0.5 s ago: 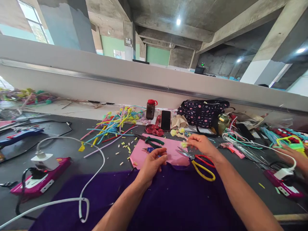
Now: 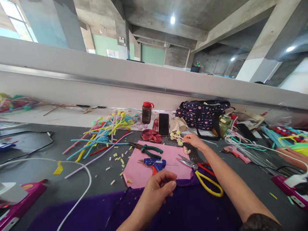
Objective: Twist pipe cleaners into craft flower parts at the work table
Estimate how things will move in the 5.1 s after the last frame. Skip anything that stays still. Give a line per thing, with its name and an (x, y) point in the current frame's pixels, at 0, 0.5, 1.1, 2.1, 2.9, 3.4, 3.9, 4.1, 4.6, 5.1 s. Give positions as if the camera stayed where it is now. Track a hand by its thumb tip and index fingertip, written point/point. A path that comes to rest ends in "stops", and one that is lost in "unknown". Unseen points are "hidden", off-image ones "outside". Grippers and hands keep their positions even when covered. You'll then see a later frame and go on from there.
pale yellow pipe cleaner flower sprig: (178, 138) (178, 138) (178, 137) (175, 143) stops
left hand: (176, 183)/(176, 179) (181, 191)/(181, 188) (182, 195)/(184, 195) (181, 202)/(188, 203) (182, 209)/(190, 209) (182, 209)/(190, 210) unknown
right hand: (183, 140)/(184, 142) (185, 140)/(184, 141) (187, 138)/(186, 140) (186, 149)/(187, 150) (199, 152)/(196, 152) (208, 147)/(206, 146) (199, 141)/(197, 142) (191, 138)/(190, 139) (187, 141)/(186, 141) (184, 145)/(182, 146)

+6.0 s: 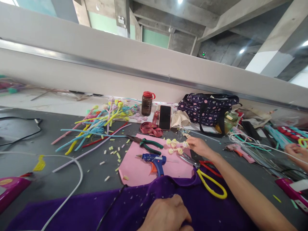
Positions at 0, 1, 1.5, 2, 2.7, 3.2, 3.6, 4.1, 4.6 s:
pale yellow pipe cleaner flower sprig: (177, 146) (177, 148) (183, 138) (183, 136) (180, 138) stops
left hand: (189, 230)/(189, 225) outside/(188, 226) outside/(188, 227) outside/(187, 226) outside/(188, 226) outside/(187, 226) outside/(185, 226) outside/(183, 230) outside
right hand: (188, 146)/(188, 150) (189, 148)/(185, 149) (189, 143)/(190, 148) (189, 142)/(190, 146) (187, 143)/(190, 147) (183, 147)/(183, 149) (179, 142)/(178, 144) (162, 142)/(164, 142) (136, 152)/(132, 155)

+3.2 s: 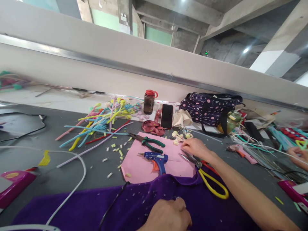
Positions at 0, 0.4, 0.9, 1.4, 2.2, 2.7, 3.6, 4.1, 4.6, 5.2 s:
left hand: outside/(188, 224) outside/(187, 224) outside/(184, 228) outside outside/(183, 225) outside/(183, 225) (184, 218)/(183, 216) (187, 208)/(187, 210) (177, 184)/(180, 183) (181, 195)/(180, 193)
right hand: (185, 146)/(185, 148) (181, 141)/(180, 143) (164, 140)/(166, 141) (138, 149)/(134, 153) (194, 128)/(190, 127) (193, 144)/(192, 146) (173, 176)/(172, 175) (171, 175)/(173, 176) (174, 177)/(174, 178) (177, 174)/(178, 175)

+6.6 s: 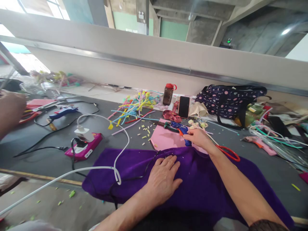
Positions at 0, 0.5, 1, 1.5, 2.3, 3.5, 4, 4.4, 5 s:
blue glue gun with orange trigger: (184, 132) (201, 108) (183, 139) (180, 144) (182, 141) (182, 141) (182, 142) (182, 143) (185, 142)
light blue pipe cleaner: hidden hidden hidden hidden (152, 119) (158, 110) (150, 120) (155, 115) (153, 121)
lilac pipe cleaner: (129, 126) (129, 126) (129, 126) (129, 126) hidden (159, 105) hidden hidden hidden
left hand: (182, 181)/(181, 164) (183, 182)/(184, 166) (179, 180)/(177, 163) (165, 152)/(164, 153) (145, 118)/(145, 118) (151, 113)/(151, 111) (147, 124)/(145, 124) (149, 120)/(148, 121) (148, 126)/(146, 125)
right hand: (185, 136)/(189, 141) (199, 120)/(199, 126) (189, 149)/(193, 153) (187, 149)/(191, 153) (187, 148)/(189, 150) stops

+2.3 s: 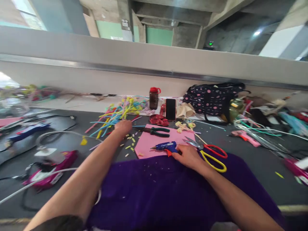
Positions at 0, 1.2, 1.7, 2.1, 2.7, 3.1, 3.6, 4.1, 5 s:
light blue pipe cleaner: (138, 126) (143, 117) (136, 127) (139, 122) (139, 128) (136, 118) (143, 95) (139, 134) (176, 133)
lilac pipe cleaner: hidden (142, 111) hidden hidden hidden hidden (147, 103) (178, 126) (174, 129)
left hand: (130, 126)/(131, 126) (134, 120)/(135, 119) (132, 132)/(131, 132) (133, 128)/(133, 130) (134, 134)/(132, 133) (131, 124)/(131, 125) (136, 105)/(135, 105) (165, 128)/(169, 122) (155, 136)/(162, 128)
right hand: (175, 153)/(178, 155) (175, 154)/(178, 157) (174, 154)/(178, 156) (174, 155)/(179, 157) (174, 153)/(178, 156) (174, 153)/(179, 156) (174, 154)/(178, 156) (174, 153)/(178, 155) (200, 135)/(199, 133)

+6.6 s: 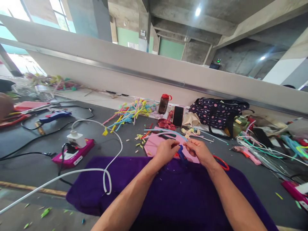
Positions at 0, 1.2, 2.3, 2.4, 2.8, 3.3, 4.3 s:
light blue pipe cleaner: (167, 131) (178, 134) (173, 128) (167, 129) stops
lilac pipe cleaner: (168, 131) (173, 133) (169, 125) (165, 136) (160, 130) (162, 131) (162, 133)
left hand: (180, 146)/(181, 145) (146, 126)/(147, 125) (182, 144)/(183, 146) (182, 144)/(182, 147) (177, 140)/(177, 142) (177, 141)/(177, 143) (173, 136)/(172, 140)
right hand: (187, 143)/(187, 149) (200, 147)/(202, 152) (188, 145)/(186, 149) (184, 148)/(183, 152) (181, 150)/(179, 155) (181, 151)/(181, 156) (181, 153)/(181, 158)

